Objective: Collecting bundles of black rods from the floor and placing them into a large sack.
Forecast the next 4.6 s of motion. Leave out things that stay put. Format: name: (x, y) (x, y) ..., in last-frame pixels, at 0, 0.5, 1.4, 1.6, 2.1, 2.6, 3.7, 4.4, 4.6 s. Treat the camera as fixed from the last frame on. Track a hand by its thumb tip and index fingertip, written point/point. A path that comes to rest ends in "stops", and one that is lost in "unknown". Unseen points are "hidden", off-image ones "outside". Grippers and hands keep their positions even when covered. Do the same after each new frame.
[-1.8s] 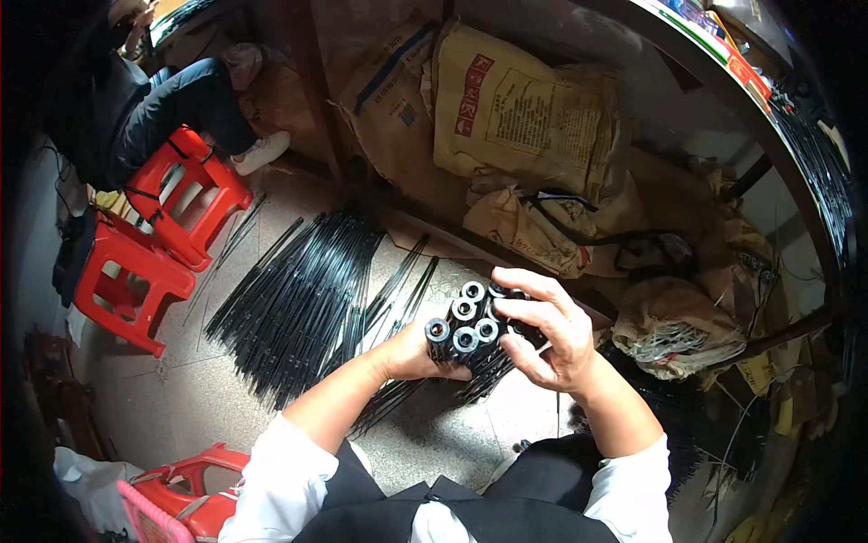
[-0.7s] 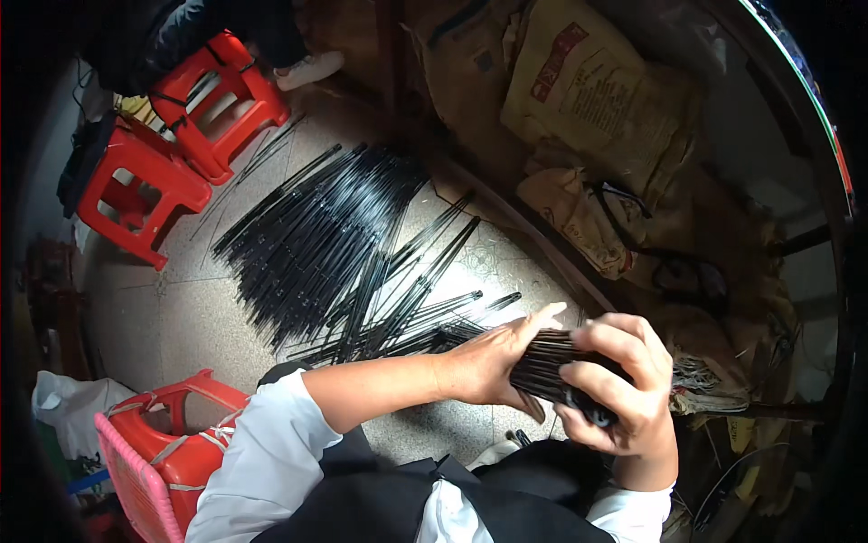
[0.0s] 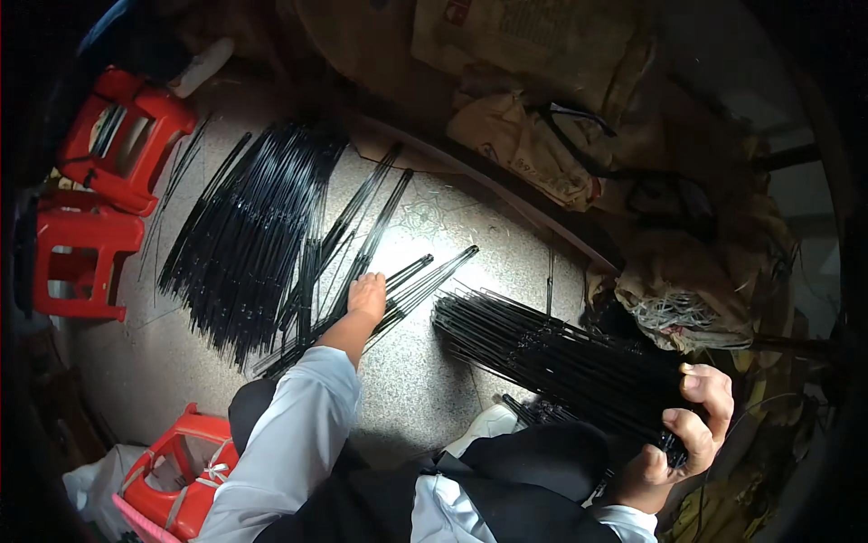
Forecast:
bundle of black rods: (563, 361) (581, 361) (491, 334) (494, 306) (764, 310) (666, 439) (634, 399) (641, 413) (641, 413)
bundle of black rods: hidden hidden hidden hidden hidden hidden hidden (337, 226) (364, 263)
left hand: (377, 289)/(380, 282) (337, 189)/(345, 174) (477, 351)/(486, 322) (476, 335)/(476, 305) (686, 273)/(672, 242) (671, 432)/(653, 409) (501, 326)/(490, 303) (313, 243)/(278, 215) (356, 282)/(337, 256)
right hand: (636, 452)/(669, 416) (618, 418)/(648, 385) (515, 422)/(595, 292) (510, 377)/(563, 287) (722, 295)/(697, 249) (673, 424)/(655, 408) (641, 393)/(671, 390) (427, 305)/(436, 316) (426, 310)/(437, 313)

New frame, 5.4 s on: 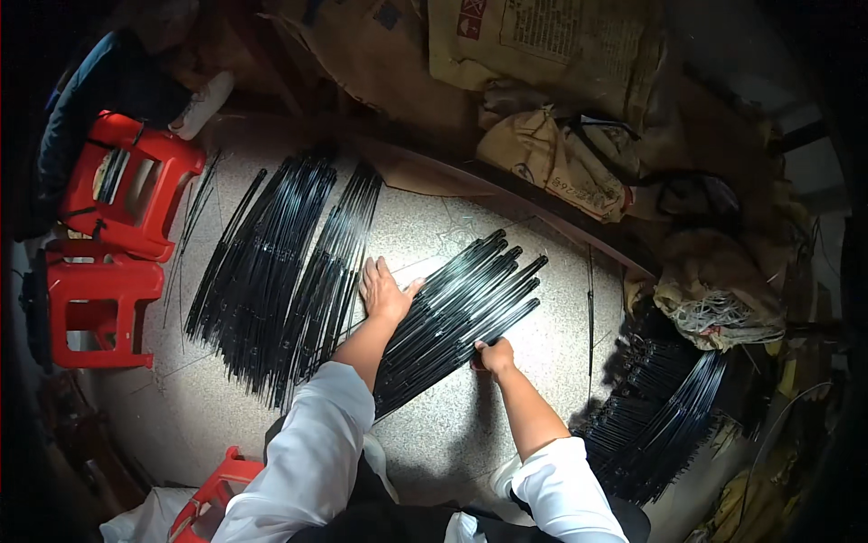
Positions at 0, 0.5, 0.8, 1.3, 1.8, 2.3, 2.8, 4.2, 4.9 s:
bundle of black rods: (445, 323) (455, 339) (456, 339) (467, 277) (473, 368) (431, 392) (401, 379) (480, 450) (454, 464)
left hand: (415, 283)/(376, 258) (466, 353)/(451, 328) (461, 362)/(451, 334) (463, 301)/(446, 271) (477, 404)/(457, 298) (460, 421)/(396, 285) (439, 393)/(371, 278) (539, 432)/(486, 336) (136, 290)/(140, 270)
right hand: (476, 341)/(482, 343) (468, 349)/(465, 343) (462, 348)/(462, 340) (470, 287)/(465, 271) (474, 400)/(499, 301) (482, 413)/(489, 344) (485, 402)/(466, 396) (507, 476)/(516, 469) (533, 439)/(547, 432)

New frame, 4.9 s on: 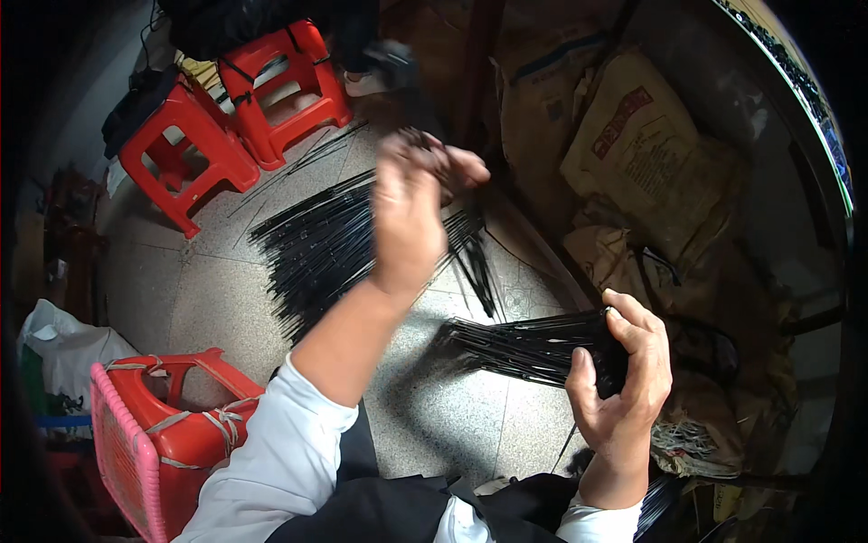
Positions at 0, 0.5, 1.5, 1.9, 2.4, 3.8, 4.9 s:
bundle of black rods: (549, 349) (568, 335) (546, 325) (544, 318) (544, 315) (552, 313) (585, 356)
small bunch of black rods: (405, 277) (405, 277) (413, 272) (405, 285) (407, 284) (403, 279) (532, 302)
left hand: (433, 157)/(448, 152) (549, 307)/(563, 295) (428, 303)/(402, 263) (437, 313)/(413, 279) (440, 305)/(415, 270) (420, 267)/(418, 265) (501, 331)/(514, 309)
right hand: (592, 351)/(616, 316) (605, 322)/(647, 284) (599, 344)/(617, 311) (598, 343)/(616, 309) (595, 346)/(617, 309) (597, 354)/(621, 321) (604, 314)/(623, 288)

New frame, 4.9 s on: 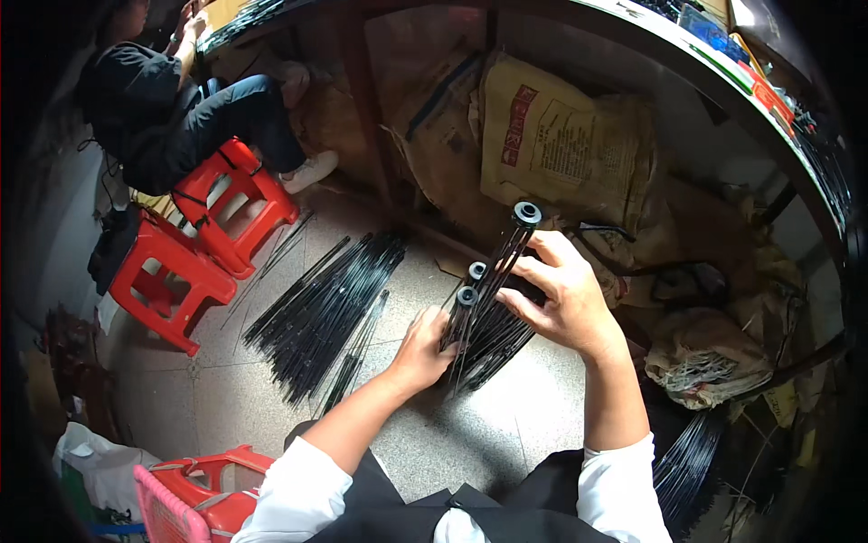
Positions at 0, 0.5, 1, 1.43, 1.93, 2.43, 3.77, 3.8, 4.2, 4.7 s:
bundle of black rods: (502, 330) (496, 330) (502, 326) (511, 318) (490, 316) (475, 322) (454, 308) (454, 308) (458, 314) (462, 314)
small bunch of black rods: (468, 310) (419, 312) (460, 316) (453, 325) hidden hidden hidden hidden hidden hidden
left hand: (456, 343)/(457, 321) (423, 349)/(417, 330) (440, 357)/(432, 340) (439, 357)/(440, 338) (447, 310)/(452, 291) (457, 349)/(466, 299) (444, 317)/(432, 273) (443, 318)/(431, 271) (438, 320)/(431, 266) (445, 316)/(445, 279)
right hand: (505, 291)/(507, 265) (507, 285)/(509, 266) (516, 285)/(523, 234) (528, 281)/(529, 212) (512, 292)/(500, 265) (467, 330)/(474, 249) (447, 322)/(466, 275) (447, 322)/(467, 275) (454, 325)/(469, 273) (449, 324)/(460, 275)

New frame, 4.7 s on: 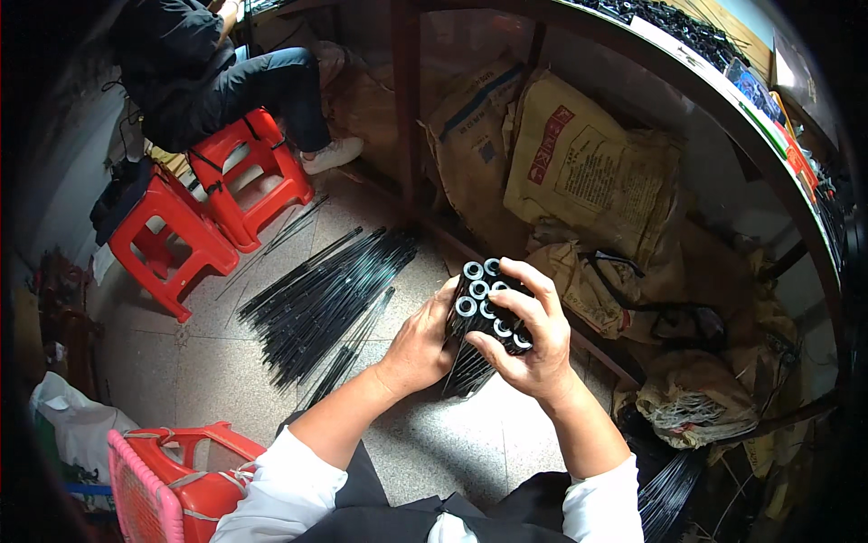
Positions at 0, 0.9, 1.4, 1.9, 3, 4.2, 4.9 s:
bundle of black rods: (484, 329) (465, 338) (443, 328) (567, 400) (653, 504) (655, 511) (655, 511)
yellow woven sack: (583, 288) (583, 288) (583, 288) (583, 288) (583, 288) (590, 296) (627, 268)
left hand: (462, 327)/(469, 291) (440, 376)/(448, 343) (440, 373)/(445, 345) (558, 458)/(553, 439) (626, 539)/(624, 512) (558, 287)/(575, 274) (570, 219)/(570, 218)
right hand: (472, 338)/(494, 291) (462, 381)/(510, 295) (465, 358)/(486, 322) (565, 409)/(588, 401) (650, 500)/(685, 499) (631, 490)/(655, 474) (597, 471)/(610, 456)

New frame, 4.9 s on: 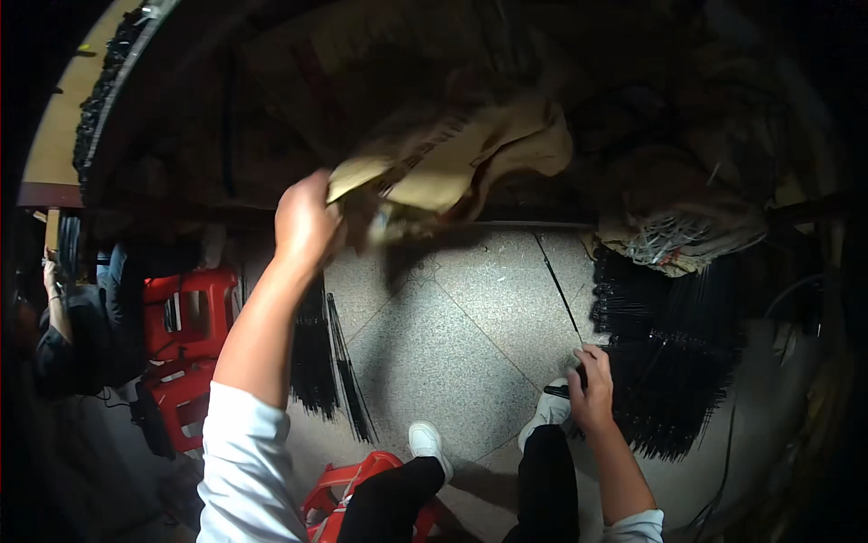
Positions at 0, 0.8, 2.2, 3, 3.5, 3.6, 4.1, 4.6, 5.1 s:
yellow woven sack: (448, 163) (394, 338) (345, 371) (303, 415) (314, 431) (321, 427) (314, 425) (317, 397) (310, 391)
left hand: (335, 193)/(338, 186) (266, 346)/(259, 350) (269, 395)/(278, 387) (217, 404)/(251, 393) (266, 429)/(260, 407) (260, 431)/(258, 409) (236, 448)/(238, 414) (197, 423)/(196, 393) (189, 433)/(184, 391)
right hand: (573, 371)/(579, 350) (585, 300)/(588, 315) (475, 441)/(475, 402) (430, 515)/(422, 480) (435, 516)/(413, 473) (436, 521)/(420, 478) (352, 472)/(351, 445) (458, 361)/(463, 327) (384, 299)/(387, 245)

